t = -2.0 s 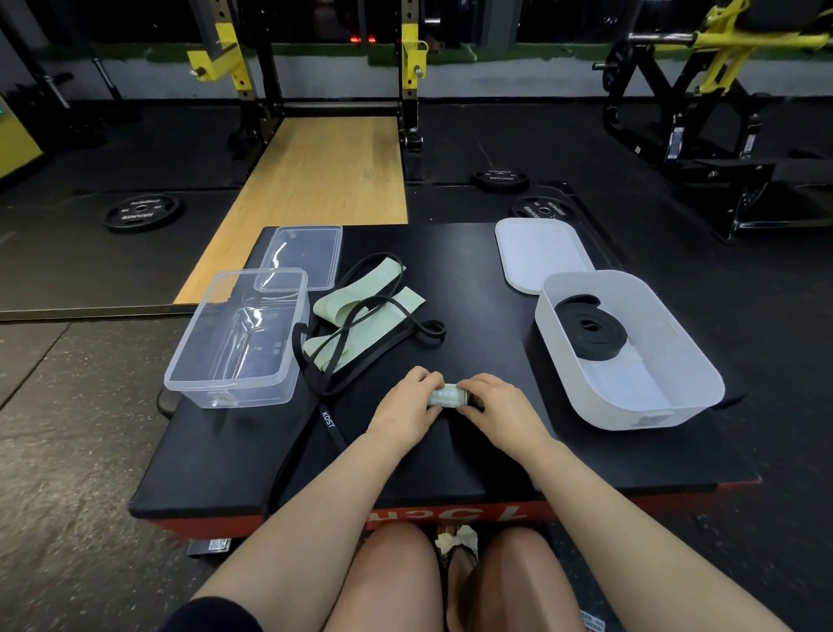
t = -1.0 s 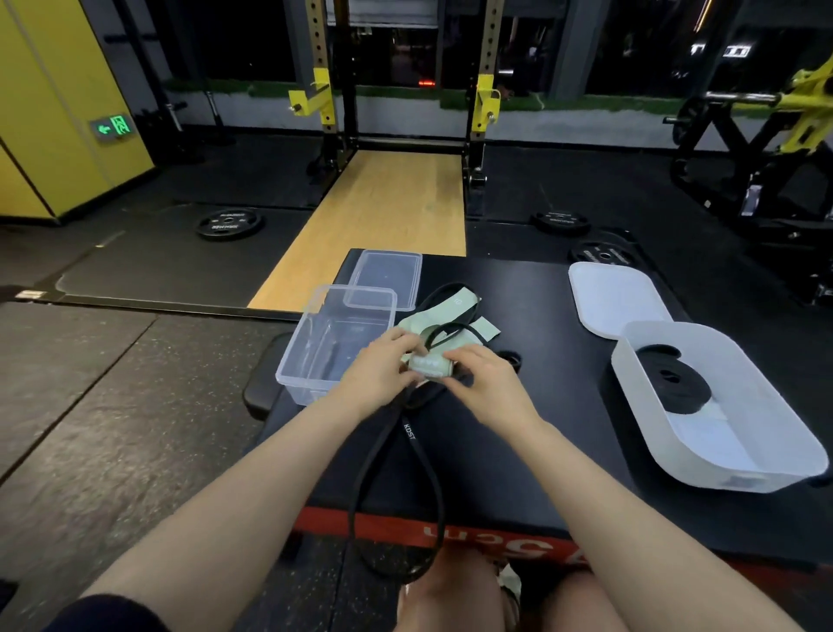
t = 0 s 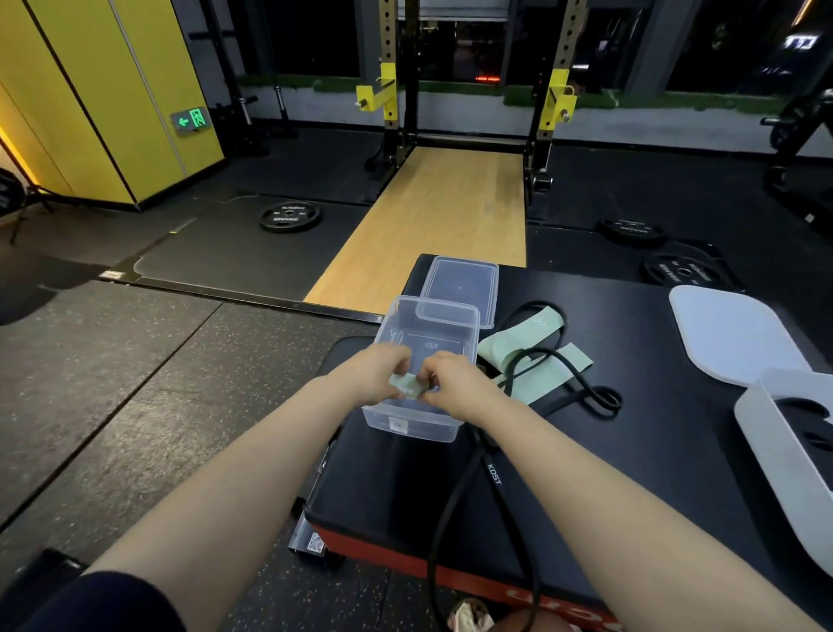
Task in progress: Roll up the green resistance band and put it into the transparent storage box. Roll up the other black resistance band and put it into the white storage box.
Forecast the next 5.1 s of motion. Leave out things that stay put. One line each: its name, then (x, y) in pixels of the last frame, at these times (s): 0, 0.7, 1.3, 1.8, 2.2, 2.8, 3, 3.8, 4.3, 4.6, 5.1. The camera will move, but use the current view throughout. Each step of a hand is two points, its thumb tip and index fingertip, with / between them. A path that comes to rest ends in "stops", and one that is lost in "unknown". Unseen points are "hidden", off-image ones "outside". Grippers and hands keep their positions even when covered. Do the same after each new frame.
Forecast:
rolled light green resistance band: (407, 384) (396, 403) (401, 406) (405, 408) (394, 412) stops
long black resistance band: (484, 446) (484, 446) (484, 446) (484, 446) (484, 446) (484, 446) (484, 446) (589, 397) (596, 418) (631, 419) (691, 411)
left hand: (401, 394)/(400, 374) (382, 397)/(389, 392) (387, 393)/(386, 400) (382, 396)/(387, 401) (389, 399)/(391, 390) (487, 370)/(488, 344) (517, 384)/(518, 360) (550, 410)/(552, 402) (558, 425)/(563, 417) (599, 407)/(604, 378) (641, 407)/(641, 407)
right hand: (419, 395)/(421, 382) (411, 401)/(407, 407) (412, 404)/(408, 406) (422, 401)/(414, 398) (440, 383)/(434, 379) (532, 402)/(530, 378) (565, 414)/(561, 387) (615, 409)/(613, 386) (612, 421)/(615, 421) (628, 423)/(635, 417) (669, 397)/(687, 377)

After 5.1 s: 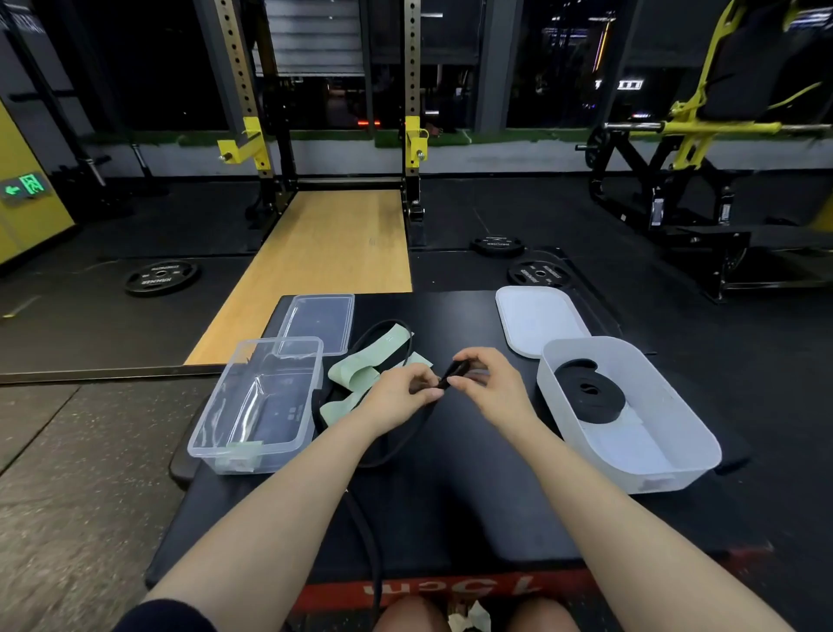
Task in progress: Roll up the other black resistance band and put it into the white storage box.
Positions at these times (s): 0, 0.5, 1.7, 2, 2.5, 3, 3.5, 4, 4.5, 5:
long black resistance band: (440, 386) (440, 389) (442, 360) (449, 384) (460, 365) (448, 330) (442, 316) stops
left hand: (440, 393)/(436, 392) (444, 396)/(450, 388) (448, 329)/(445, 326) (443, 355)/(454, 373) (448, 376)/(450, 381) (451, 344)/(446, 334) (448, 316)/(446, 313) (447, 305)/(443, 299) (443, 300)/(442, 294) (438, 302)/(439, 304)
right hand: (452, 379)/(454, 360) (451, 356)/(443, 334) (432, 373)/(426, 370) (446, 359)/(436, 365) (456, 342)/(449, 346) (451, 319)/(438, 325) (450, 307)/(434, 310) (435, 323)/(445, 323) (441, 326)/(441, 321) (442, 322)/(441, 317)

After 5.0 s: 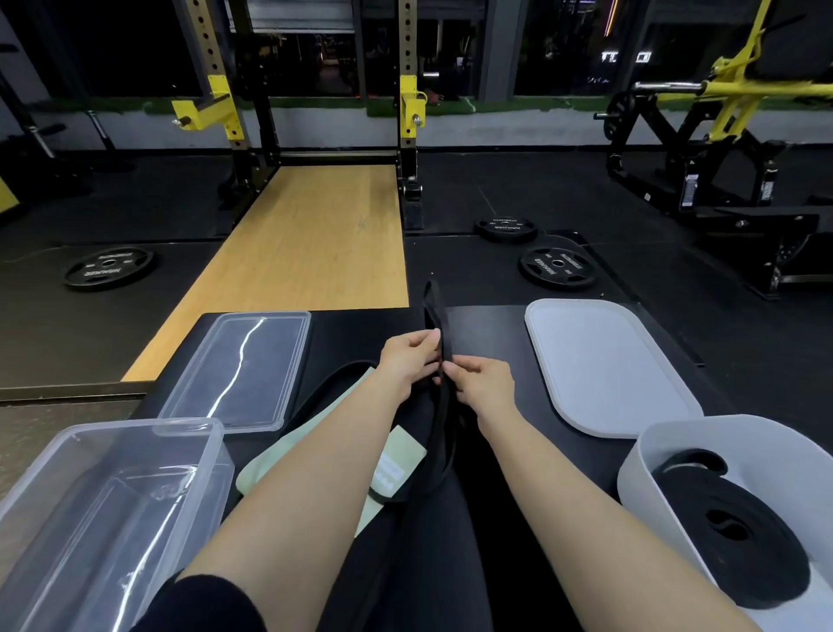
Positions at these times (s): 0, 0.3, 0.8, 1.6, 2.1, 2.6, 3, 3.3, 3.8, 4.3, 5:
long black resistance band: (442, 404) (441, 408) (444, 407) (429, 418) (440, 416) (440, 426) (434, 431) (426, 436) (442, 447) (453, 485) (455, 475)
left hand: (437, 333)/(439, 334) (447, 371)/(450, 377) (447, 384)/(456, 383) (437, 333)/(431, 330) (439, 385)/(453, 406) (442, 419)/(456, 414) (434, 393)/(425, 381) (433, 393)/(422, 384) (429, 432)/(450, 426) (431, 493)/(446, 519) (444, 490)/(452, 480)
right hand: (443, 367)/(442, 361) (439, 344)/(442, 339) (441, 339)/(438, 338) (427, 392)/(432, 398) (434, 388)/(434, 384) (443, 367)/(437, 368) (437, 402)/(438, 416) (431, 429)/(432, 425) (451, 425)/(451, 422) (464, 420)/(464, 414) (465, 416)/(460, 406)

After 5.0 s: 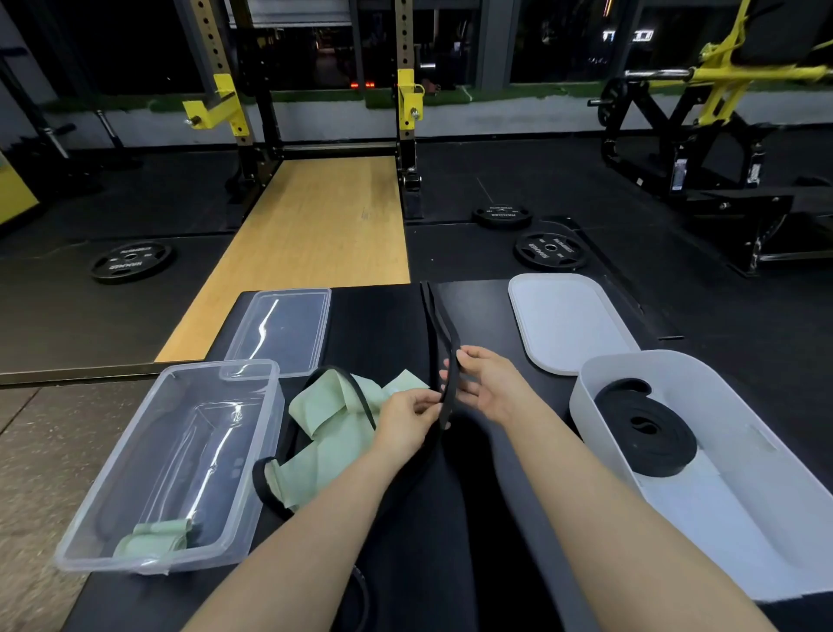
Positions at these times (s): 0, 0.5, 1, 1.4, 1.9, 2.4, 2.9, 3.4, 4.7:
long black resistance band: (449, 397) (450, 393) (434, 404) (434, 416) (447, 422) (461, 443) (466, 455) (457, 457) (462, 488)
left hand: (441, 408)/(447, 402) (446, 406)/(456, 398) (443, 375)/(437, 361) (449, 378)/(437, 365) (440, 425)/(454, 442) (460, 452)/(471, 451) (467, 440)/(485, 449) (455, 418)/(488, 438) (454, 445)/(483, 469)
right hand: (456, 355)/(453, 349) (461, 350)/(458, 348) (441, 389)/(440, 388) (438, 405)/(434, 402) (461, 391)/(453, 384) (463, 391)/(455, 387) (464, 394)/(457, 391) (460, 395)/(451, 398) (464, 468)/(453, 485)

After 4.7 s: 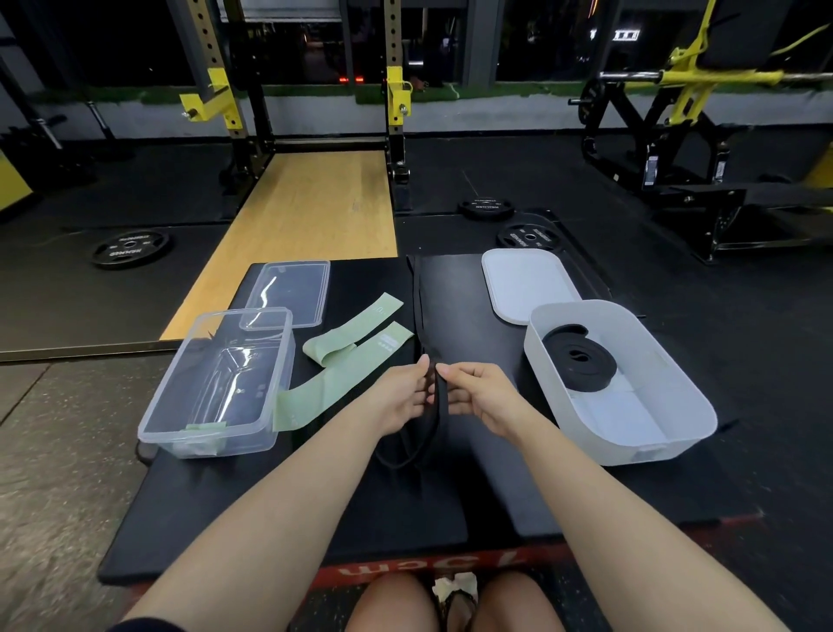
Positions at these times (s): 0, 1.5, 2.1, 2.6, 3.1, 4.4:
long black resistance band: (435, 384) (422, 430) (428, 429) (435, 406) (437, 412) (409, 436)
left hand: (429, 357)/(450, 373) (416, 391)/(441, 392) (421, 374)/(448, 374) (416, 347)/(445, 360) (433, 418)/(442, 408) (397, 402)/(415, 400)
right hand: (435, 368)/(427, 379) (423, 455)/(414, 465) (429, 433)/(419, 451) (434, 397)/(424, 409) (439, 364)/(428, 381) (429, 473)/(431, 472)

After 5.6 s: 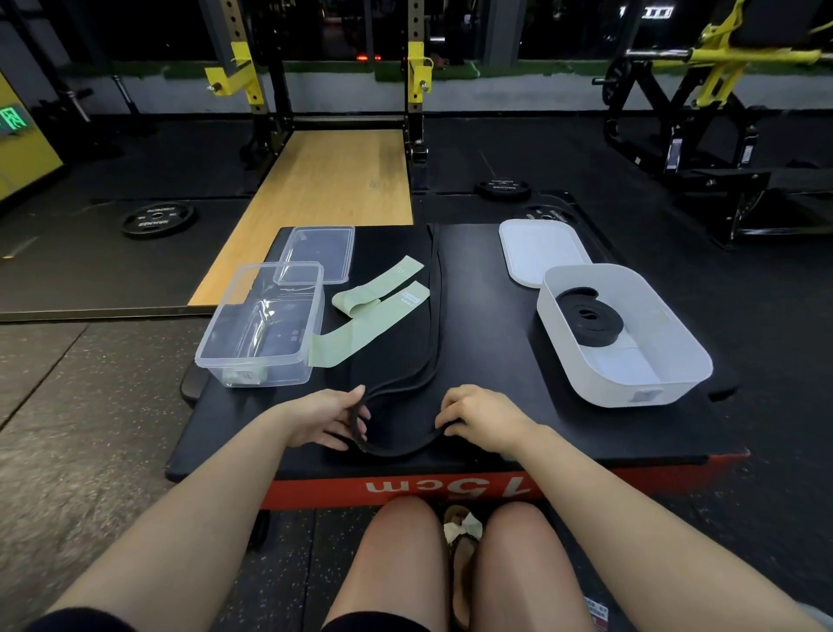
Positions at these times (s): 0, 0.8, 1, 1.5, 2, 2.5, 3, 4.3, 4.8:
long black resistance band: (384, 387) (386, 379) (388, 377) (396, 366) (393, 371) (393, 370) (395, 367) (397, 360) (396, 359)
left hand: (365, 390)/(371, 419) (458, 442)/(464, 426) (460, 436)/(472, 427) (482, 443)/(491, 428) (479, 442)/(489, 430) (484, 442)/(489, 419) (490, 435)/(480, 424) (471, 445)/(466, 417) (473, 443)/(471, 417)
right hand: (443, 425)/(429, 417) (466, 438)/(461, 420) (469, 442)/(464, 412) (493, 443)/(485, 416) (480, 454)/(479, 426) (484, 453)/(471, 394) (493, 439)/(496, 426) (470, 433)/(470, 422) (469, 453)/(460, 422)

